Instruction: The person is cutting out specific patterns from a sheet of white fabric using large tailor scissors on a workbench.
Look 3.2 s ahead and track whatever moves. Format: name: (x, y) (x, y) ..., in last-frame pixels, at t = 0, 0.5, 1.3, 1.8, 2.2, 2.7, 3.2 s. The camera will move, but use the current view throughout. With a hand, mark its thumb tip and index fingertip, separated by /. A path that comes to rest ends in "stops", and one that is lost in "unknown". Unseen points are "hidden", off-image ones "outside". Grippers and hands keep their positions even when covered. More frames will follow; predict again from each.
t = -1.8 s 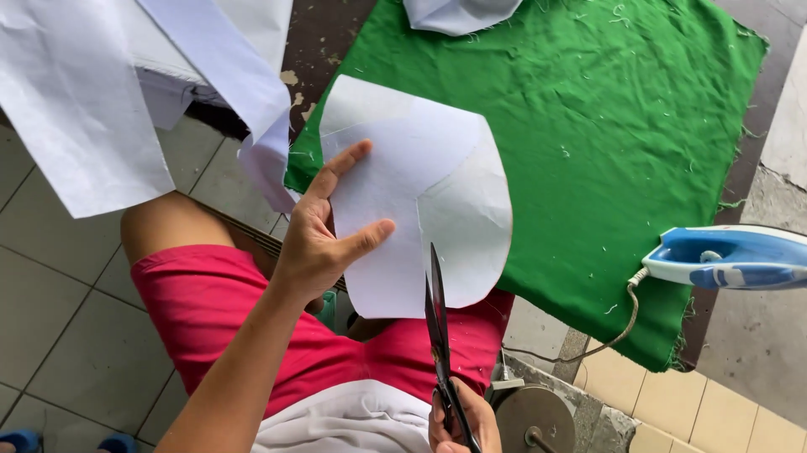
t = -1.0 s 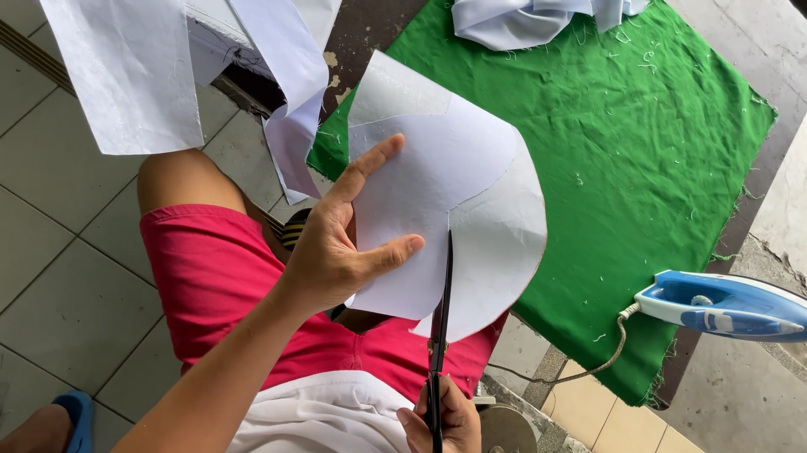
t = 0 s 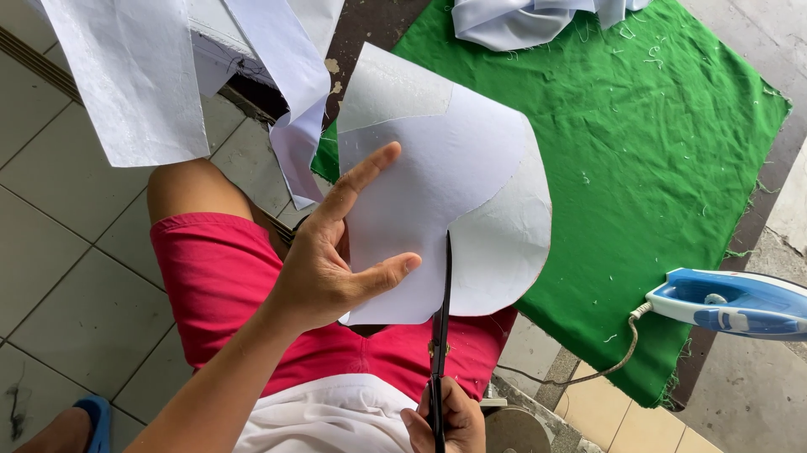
large black tailor scissors: (439, 350) (437, 352) (431, 356) (499, 313) (559, 180) (490, 129) (509, 104)
white fabric pattern piece with backing: (441, 191) (444, 191) (447, 189) (421, 190) (403, 253) (418, 310) (389, 247)
left hand: (413, 260)/(387, 156) (415, 262)/(388, 157) (414, 266)/(387, 160) (375, 267)/(362, 168) (348, 345)/(361, 291) (315, 291)/(384, 246) (362, 312)/(368, 254)
right hand: (401, 409)/(425, 415) (401, 415)/(426, 419) (396, 420)/(422, 427) (449, 367)/(468, 373) (497, 290)/(524, 255) (479, 287)/(501, 239) (465, 233)/(500, 207)

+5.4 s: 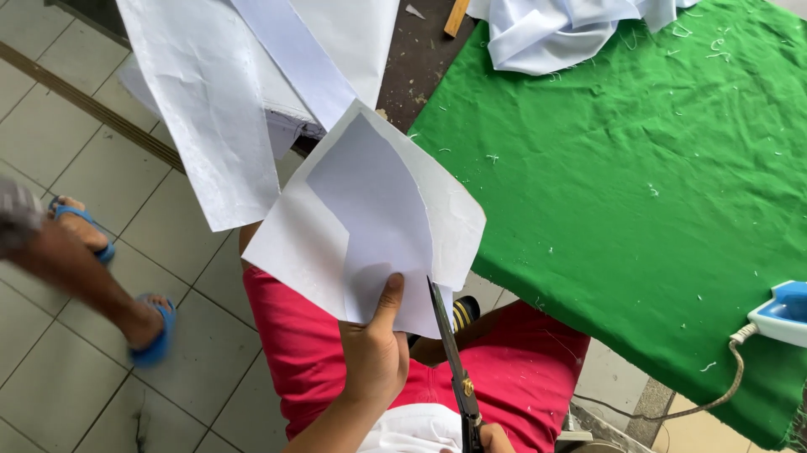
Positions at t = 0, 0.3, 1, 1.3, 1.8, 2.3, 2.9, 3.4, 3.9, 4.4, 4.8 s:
large black tailor scissors: hidden hidden (445, 368) (446, 369) (445, 363) (448, 363) (456, 357) (462, 361) (469, 357) (479, 353) (492, 357)
white fabric pattern piece with backing: (372, 224) (382, 233) (383, 235) (382, 236) (382, 241) (386, 248) (399, 261) (400, 265) (409, 273) (417, 280) (420, 281)
left hand: (397, 282)/(380, 260) (402, 283)/(383, 260) (400, 288)/(382, 270) (398, 290)/(384, 273) (398, 299)/(381, 278) (402, 312)/(382, 282) (410, 325)/(389, 290) (409, 329)/(391, 297) (418, 341)/(404, 308) (422, 348)/(414, 318) (421, 346)/(412, 316)

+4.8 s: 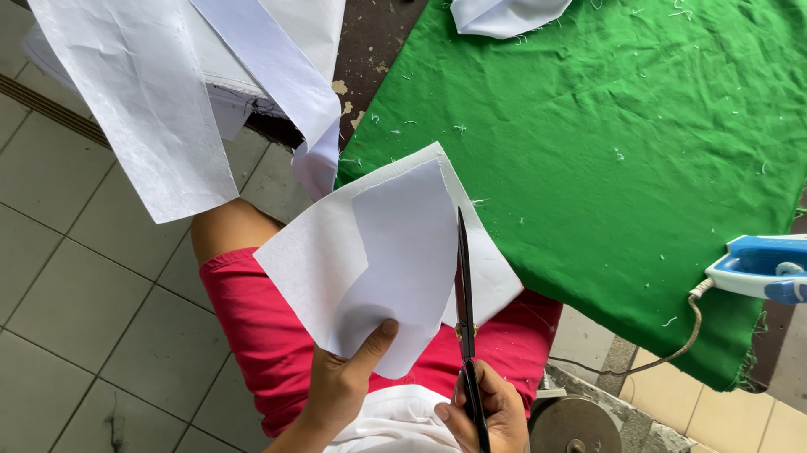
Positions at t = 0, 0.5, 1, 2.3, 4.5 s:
large black tailor scissors: (467, 331) (482, 323) (493, 324) (477, 311) hidden
white fabric pattern piece with backing: (388, 260) (396, 267) (403, 270) (388, 267) hidden
left hand: (393, 327)/(382, 297) (401, 342)/(398, 322) (405, 338)/(396, 304) (391, 337)/(376, 301) outside
right hand: (433, 402)/(465, 407) (455, 408)/(474, 393) (459, 396)/(486, 395) (443, 377)/(472, 383) (442, 119)/(467, 119)

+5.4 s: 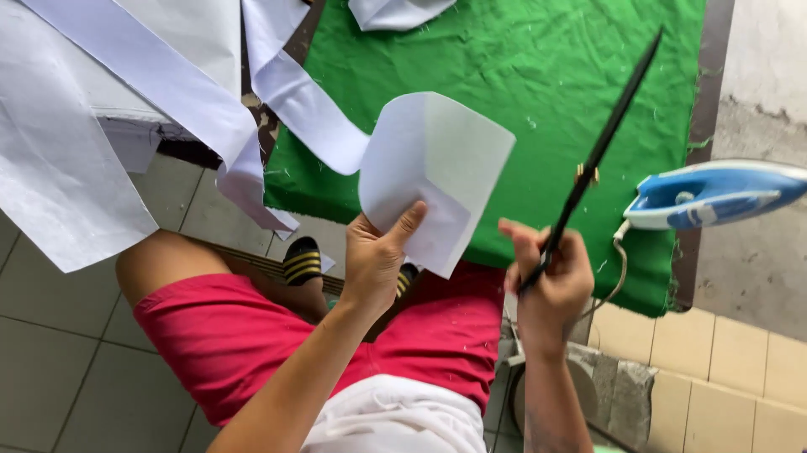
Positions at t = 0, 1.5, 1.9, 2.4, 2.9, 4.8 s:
large black tailor scissors: (585, 175) (418, 282) (414, 282) (414, 272) (416, 270) (516, 227)
long white fabric strip with backed end: (426, 179) (353, 121) (343, 123) (343, 126) (358, 143) (418, 261)
left hand: (426, 204)/(418, 192) (330, 170)/(327, 136) (322, 170)/(317, 139) (318, 176)/(315, 144) (332, 192)/(330, 160) (387, 302)/(384, 224)
right hand: (515, 228)/(532, 241) (408, 382)/(412, 345) (405, 383)/(407, 341) (383, 346)/(406, 339) (388, 347)/(408, 336) (469, 285)/(483, 276)

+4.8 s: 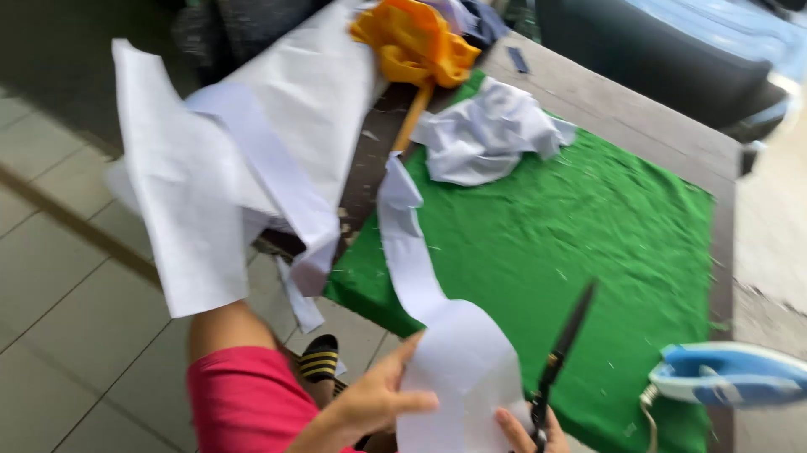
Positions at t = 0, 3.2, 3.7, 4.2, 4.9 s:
large black tailor scissors: (551, 365) hidden outside outside outside
long white fabric strip with backed end: (459, 375) (412, 287) (410, 296) (408, 296) (405, 314)
left hand: (436, 404)/(440, 333) (400, 311)/(401, 239) (396, 318)/(393, 240) (401, 321)/(381, 252) (406, 345)/(380, 272)

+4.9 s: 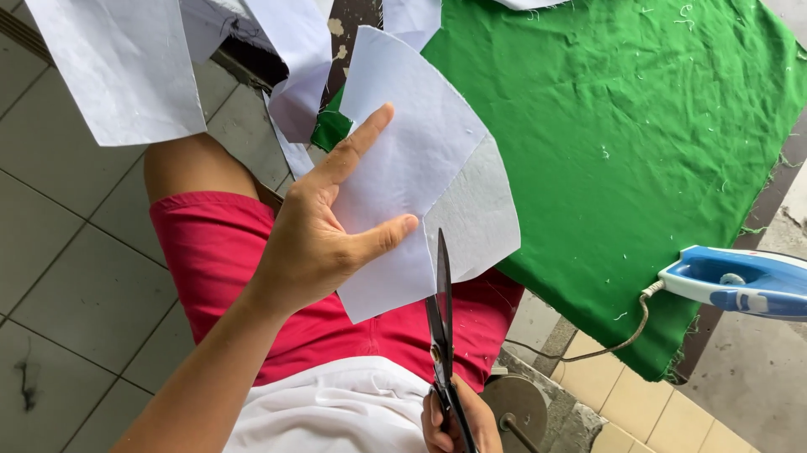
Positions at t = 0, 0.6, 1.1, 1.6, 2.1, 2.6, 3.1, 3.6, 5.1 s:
large black tailor scissors: (441, 357) (442, 352) (446, 352) (443, 349) (439, 347) (437, 364) (426, 369) (446, 390) (462, 297)
long white fabric strip with backed end: (416, 182) (412, 178) (412, 175) (410, 177) (410, 177) (407, 199) (456, 219) (466, 226) (477, 268)
left hand: (413, 224)/(385, 113) (411, 226)/(383, 112) (412, 222)/(384, 107) (415, 225)/(388, 106) (412, 225)/(384, 110) (370, 210)/(356, 162) (437, 266)/(401, 200) (472, 289)/(434, 193) (478, 339)/(452, 244)
right hand: (446, 404)/(434, 419) (453, 409)/(436, 416) (447, 404)/(439, 414) (417, 447)/(444, 420) (406, 440)/(441, 423) (426, 403)/(435, 423) (411, 398)/(427, 411) (427, 392)/(438, 404) (413, 386)/(423, 353)

